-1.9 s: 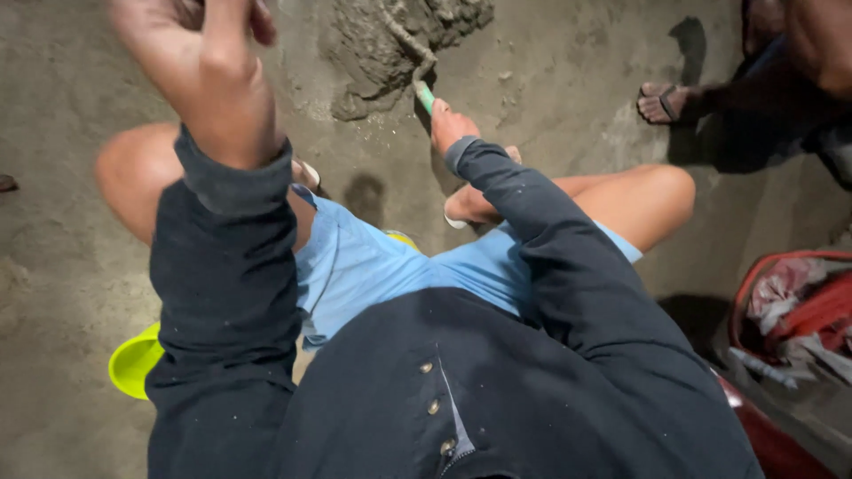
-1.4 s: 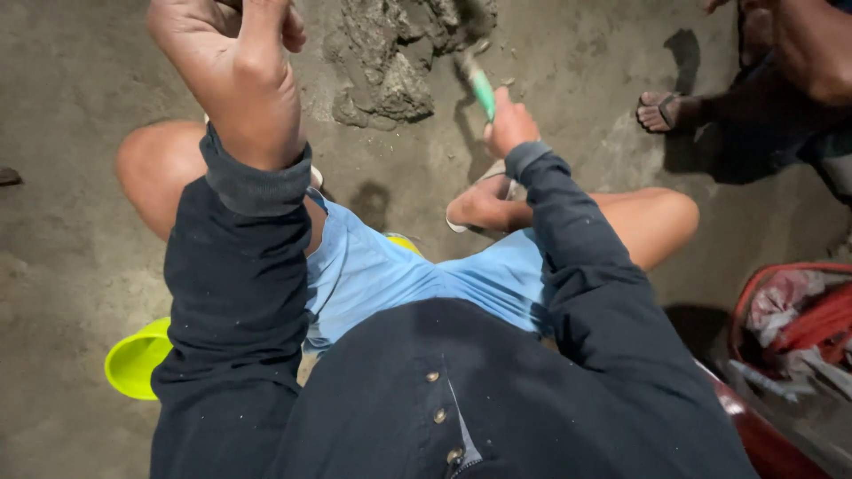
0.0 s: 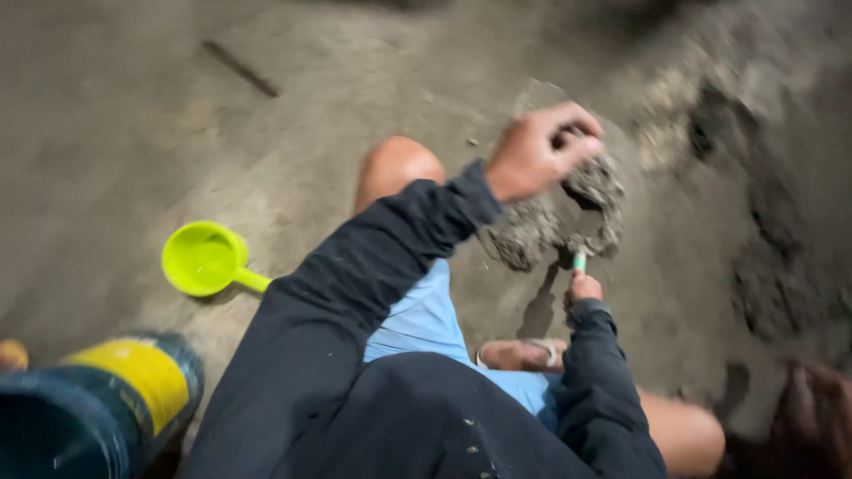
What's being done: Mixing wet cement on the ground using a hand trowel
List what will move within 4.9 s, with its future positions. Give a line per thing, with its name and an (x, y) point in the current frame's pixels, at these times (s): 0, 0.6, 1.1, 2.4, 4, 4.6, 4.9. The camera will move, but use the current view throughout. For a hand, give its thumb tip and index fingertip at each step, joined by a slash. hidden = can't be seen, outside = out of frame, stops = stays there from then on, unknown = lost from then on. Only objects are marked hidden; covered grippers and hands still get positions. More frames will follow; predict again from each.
hand trowel with green handle: (580, 247) (539, 244) (570, 287) (619, 312) (530, 256) (533, 262) (523, 259)
left hand: (594, 143)/(599, 132) (627, 136)/(624, 137) (602, 124)/(597, 122) (601, 120)/(593, 122) unknown
right hand: (577, 267)/(573, 284) (532, 274)/(533, 286) (560, 304)/(558, 317) (583, 316)/(586, 325) (524, 279)/(525, 293) (523, 285)/(527, 298) (510, 286)/(519, 296)

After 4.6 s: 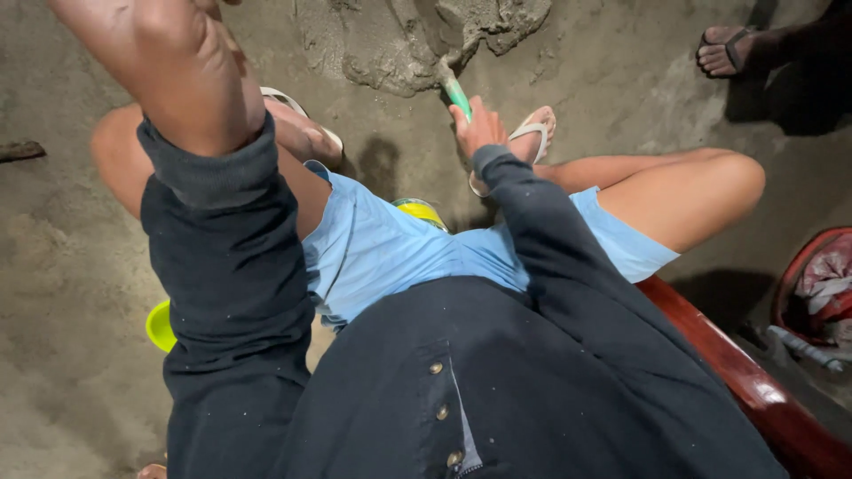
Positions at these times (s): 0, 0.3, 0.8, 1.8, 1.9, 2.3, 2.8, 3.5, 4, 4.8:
hand trowel with green handle: (443, 67) (433, 71) (428, 74) (465, 89) (470, 86) (502, 66) (458, 73) (516, 24) (477, 26) (409, 43)
left hand: outside (22, 105)/outside (15, 162)/outside unknown
right hand: (451, 105)/(468, 109) (442, 114)/(463, 111) (440, 114)/(458, 115) (456, 138)/(462, 134) (457, 138)/(464, 133) (475, 110)/(484, 118) (451, 128)/(459, 124) (493, 81)/(501, 75) (472, 94)/(477, 88) (440, 103)/(439, 80)

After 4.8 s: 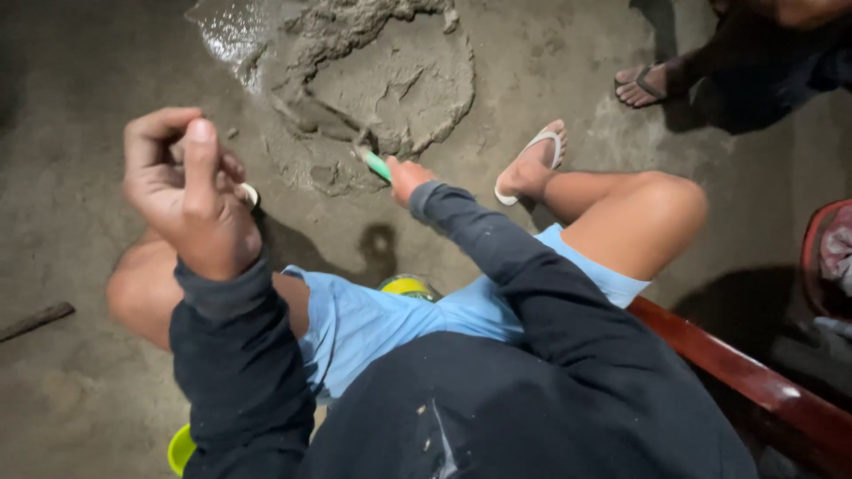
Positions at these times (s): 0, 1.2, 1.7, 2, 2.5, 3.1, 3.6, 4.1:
hand trowel with green handle: (357, 146) outside outside outside outside outside outside outside
left hand: (200, 124)/(197, 126) (236, 84)/(210, 70) unknown
right hand: (395, 185)/(391, 167) outside outside outside outside outside outside outside

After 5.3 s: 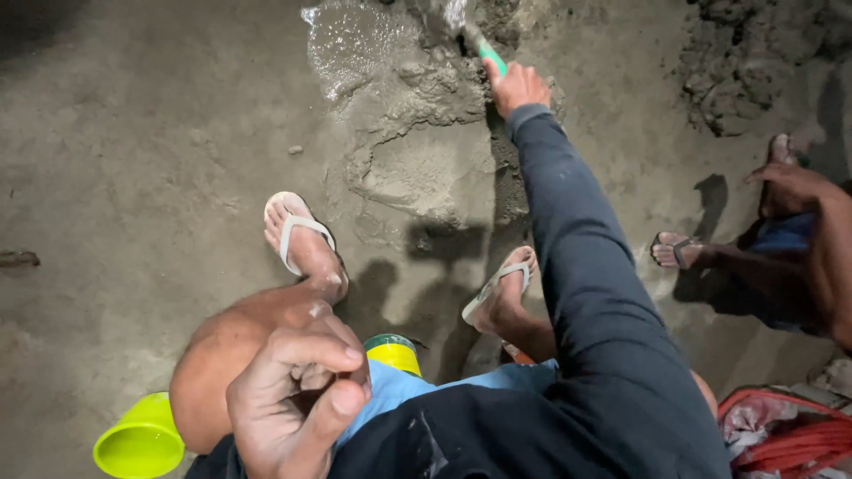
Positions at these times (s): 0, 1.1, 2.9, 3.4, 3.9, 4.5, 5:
hand trowel with green handle: (473, 33) (545, 50) outside hidden hidden (597, 4) (517, 56)
right hand: (487, 57)/(509, 82) (553, 70)/(560, 99) outside/(655, 15) unknown

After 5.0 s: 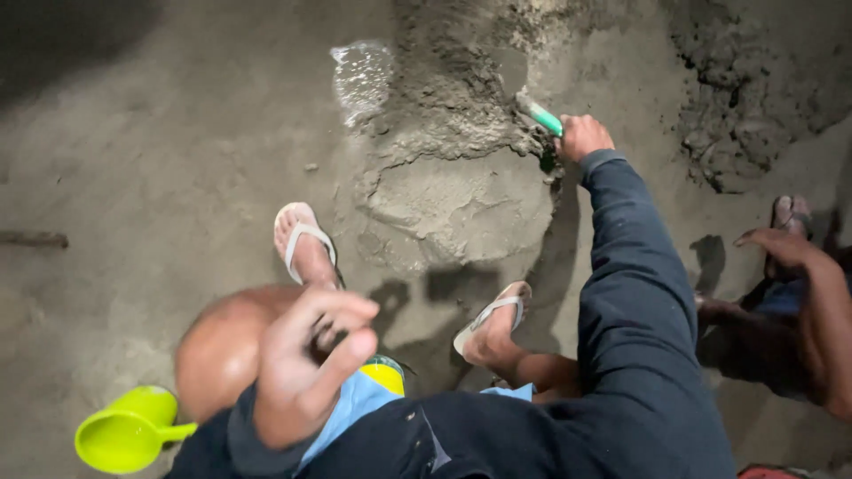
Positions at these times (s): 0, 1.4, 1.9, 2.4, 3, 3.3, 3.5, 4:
hand trowel with green handle: (523, 100) (473, 262) (462, 293) (457, 258) (494, 260) (390, 317) (399, 279) (429, 245)
left hand: (370, 335)/(370, 315) (369, 397)/(359, 368) (398, 396)/(381, 396) (342, 353)/(309, 370) (303, 436)/(278, 448) (285, 458)/(266, 468) outside/(220, 460) (247, 474)/(246, 440)
right hand: (558, 141)/(564, 134) (464, 305)/(477, 310) (465, 318)/(478, 325) (461, 291)/(474, 300) (483, 290)/(493, 310) (397, 349)/(415, 359) (392, 311)/(406, 327) (420, 280)/(435, 296)

